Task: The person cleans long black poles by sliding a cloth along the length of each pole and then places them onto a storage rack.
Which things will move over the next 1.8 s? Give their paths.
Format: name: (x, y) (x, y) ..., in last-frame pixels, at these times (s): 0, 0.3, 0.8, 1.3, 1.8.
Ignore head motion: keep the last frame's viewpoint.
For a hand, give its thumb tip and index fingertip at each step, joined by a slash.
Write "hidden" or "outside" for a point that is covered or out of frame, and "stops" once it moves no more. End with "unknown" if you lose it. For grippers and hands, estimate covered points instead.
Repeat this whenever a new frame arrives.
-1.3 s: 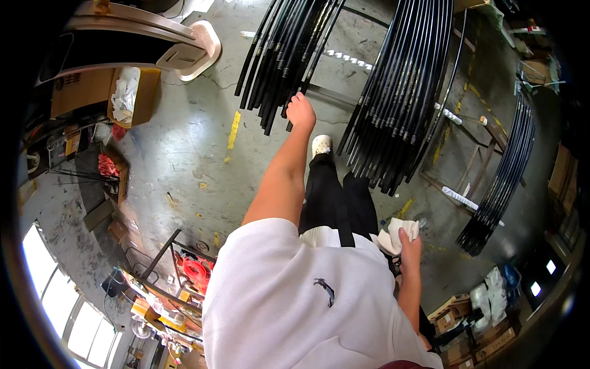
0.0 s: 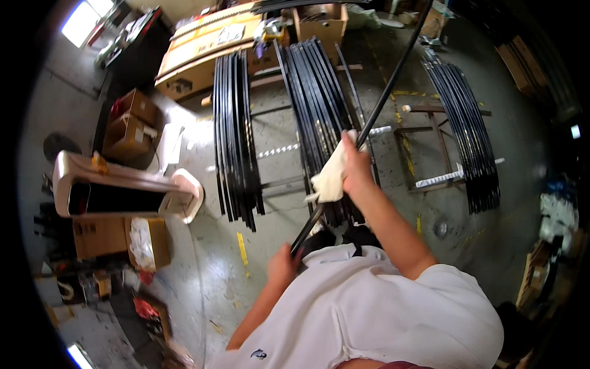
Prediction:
long black pole: (371, 122) (363, 177) (362, 179) (373, 132) (262, 143)
cream wiping cloth: (330, 177) (409, 116) (441, 100) (325, 206) (335, 231)
left hand: (302, 251)/(290, 254) (238, 306)/(235, 307) (245, 291)/(241, 290) (339, 234)/(340, 208) (277, 142)/(290, 154)
right hand: (347, 135)/(341, 147) (436, 75)/(424, 81) (464, 61)/(456, 74) (324, 185)/(325, 185) (320, 228)/(322, 219)

